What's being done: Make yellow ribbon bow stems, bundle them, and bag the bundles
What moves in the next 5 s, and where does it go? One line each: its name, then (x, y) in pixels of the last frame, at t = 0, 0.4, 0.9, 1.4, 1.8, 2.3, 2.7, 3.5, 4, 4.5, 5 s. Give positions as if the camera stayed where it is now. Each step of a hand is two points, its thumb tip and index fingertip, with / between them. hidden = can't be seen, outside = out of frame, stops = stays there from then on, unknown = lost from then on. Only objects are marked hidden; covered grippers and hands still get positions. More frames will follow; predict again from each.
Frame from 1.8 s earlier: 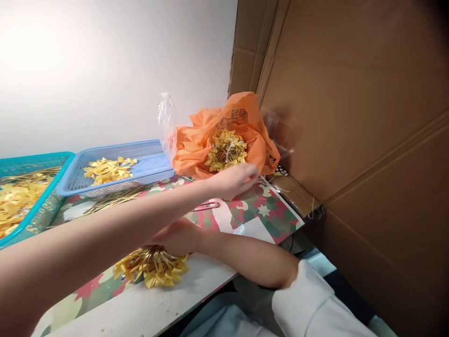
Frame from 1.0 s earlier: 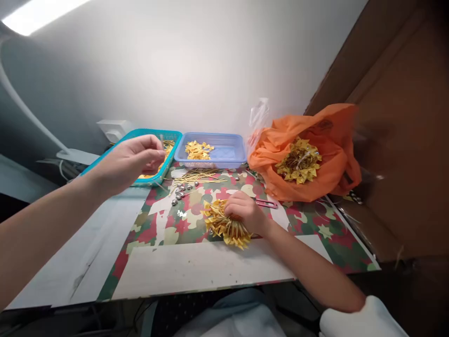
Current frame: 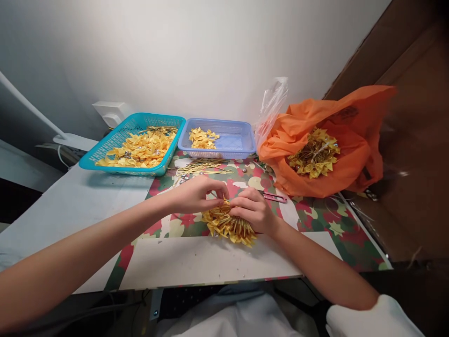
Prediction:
left hand: (223, 201)/(225, 203) (216, 202)/(223, 204) (223, 205)/(233, 203) (227, 204)/(235, 200) (226, 202)/(231, 200) (218, 198)/(224, 203) (214, 193)/(220, 198) (226, 214)/(228, 213) (215, 213)/(214, 218) (220, 199)/(222, 203) (223, 202)/(227, 207)
right hand: (233, 209)/(230, 216) (233, 209)/(230, 216) (234, 206)/(230, 213) (233, 203)/(230, 213) (235, 202)/(232, 212) (237, 211)/(233, 218) (234, 211)/(229, 220) (230, 227)/(235, 229) (235, 216)/(231, 219) stops

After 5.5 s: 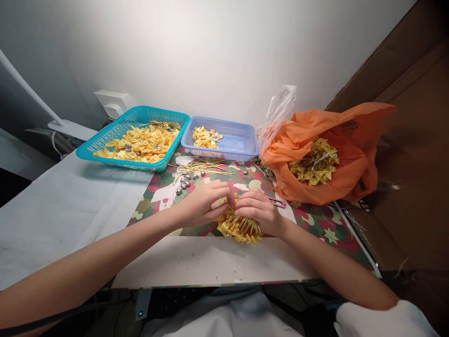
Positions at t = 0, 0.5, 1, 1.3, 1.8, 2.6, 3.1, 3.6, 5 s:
bundle of yellow ribbon bow stems: (239, 222) (239, 220) (241, 219) (238, 217) (235, 217) (237, 204) (232, 204) stops
thin white string: (175, 187) hidden hidden hidden (178, 192) (179, 187) (173, 210) (174, 212) (172, 221)
left hand: (229, 202)/(231, 209) (229, 199)/(234, 204) (236, 210)/(235, 204) (237, 214)/(237, 191) (247, 221)/(234, 194) (211, 197)/(214, 199) (222, 212)/(218, 222) (224, 202)/(219, 210) (224, 202)/(221, 208)
right hand: (245, 215)/(234, 217) (246, 210)/(236, 213) (243, 207)/(237, 206) (235, 205)/(235, 202) (229, 208)/(224, 195) (247, 195)/(237, 188) (237, 197)/(230, 186) (234, 198)/(230, 187) (228, 199)/(234, 191)

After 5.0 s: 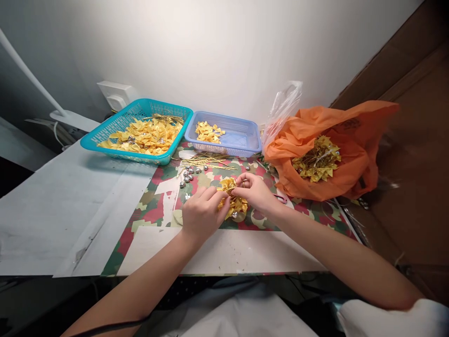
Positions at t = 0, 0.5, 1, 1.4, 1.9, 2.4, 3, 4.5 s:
bundle of yellow ribbon bow stems: (233, 198) (233, 198) (234, 200) (233, 203) (235, 207) stops
left hand: (227, 195)/(224, 201) (226, 195)/(223, 202) (230, 196)/(229, 202) (230, 198)/(229, 210) (237, 200)/(223, 214) (241, 196)/(223, 215) (244, 202)/(228, 214) (242, 209)/(235, 215)
right hand: (232, 192)/(238, 185) (234, 197)/(238, 188) (233, 196)/(241, 189) (231, 204)/(239, 196) (246, 202)/(234, 194) (244, 205)/(231, 198) (246, 209)/(236, 196) (244, 207)/(242, 207)

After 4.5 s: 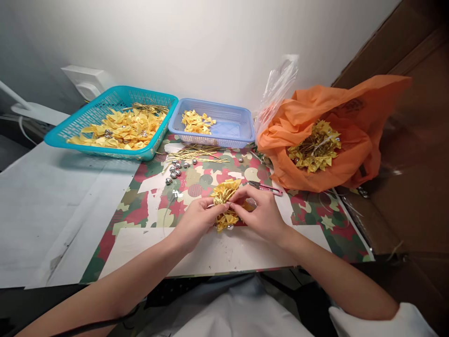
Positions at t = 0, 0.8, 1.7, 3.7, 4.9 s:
bundle of yellow ribbon bow stems: (227, 204) (225, 204) (225, 202) (238, 146) (212, 152)
thin white string: (167, 213) (165, 215) (247, 186) (210, 127) (217, 138)
left hand: (232, 206)/(224, 212) (229, 205)/(220, 214) (206, 193)/(192, 208) unknown
right hand: (234, 203)/(232, 204) (235, 196)/(233, 202) (255, 187)/(261, 191) (289, 109)/(317, 113) (284, 136)/(311, 142)

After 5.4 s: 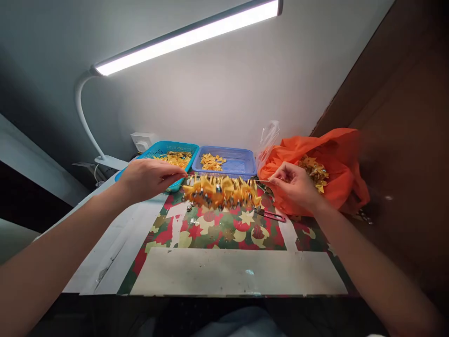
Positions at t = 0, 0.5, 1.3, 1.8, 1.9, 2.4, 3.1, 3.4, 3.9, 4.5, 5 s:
bundle of yellow ribbon bow stems: (222, 192) (226, 205) (232, 207) (222, 206) (223, 208) (222, 208) (220, 208) (220, 209) (220, 208) (224, 211) (225, 208)
thin white string: (228, 180) (226, 187) (229, 189) (231, 186) (229, 183) (229, 184) (223, 189) stops
right hand: (269, 179)/(287, 182) (270, 179)/(290, 181) (264, 164)/(284, 167) (232, 178)/(244, 181) (228, 178)/(239, 179) (232, 181)/(232, 184) (225, 188)/(227, 177) (223, 186)/(226, 186) (222, 191)/(223, 187) (224, 192)/(220, 196) (224, 188)/(228, 186)

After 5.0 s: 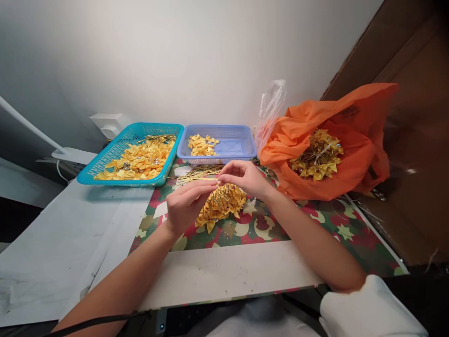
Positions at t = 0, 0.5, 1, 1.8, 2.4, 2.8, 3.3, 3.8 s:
bundle of yellow ribbon bow stems: (221, 205) (218, 203) (236, 202) (266, 200) (312, 172) (301, 171) (270, 183) (259, 204)
orange bag: (326, 146) (326, 146) (326, 146) (316, 147) (336, 122) (348, 106) (318, 100) (321, 89)
left hand: (212, 190)/(220, 192) (212, 180)/(208, 178) unknown
right hand: (217, 181)/(222, 177) (217, 191)/(216, 179) (229, 178)/(227, 179) (347, 155)/(353, 162) (399, 118)/(371, 129) (312, 157)/(329, 98) (391, 43)/(377, 48) (417, 4)/(398, 9)

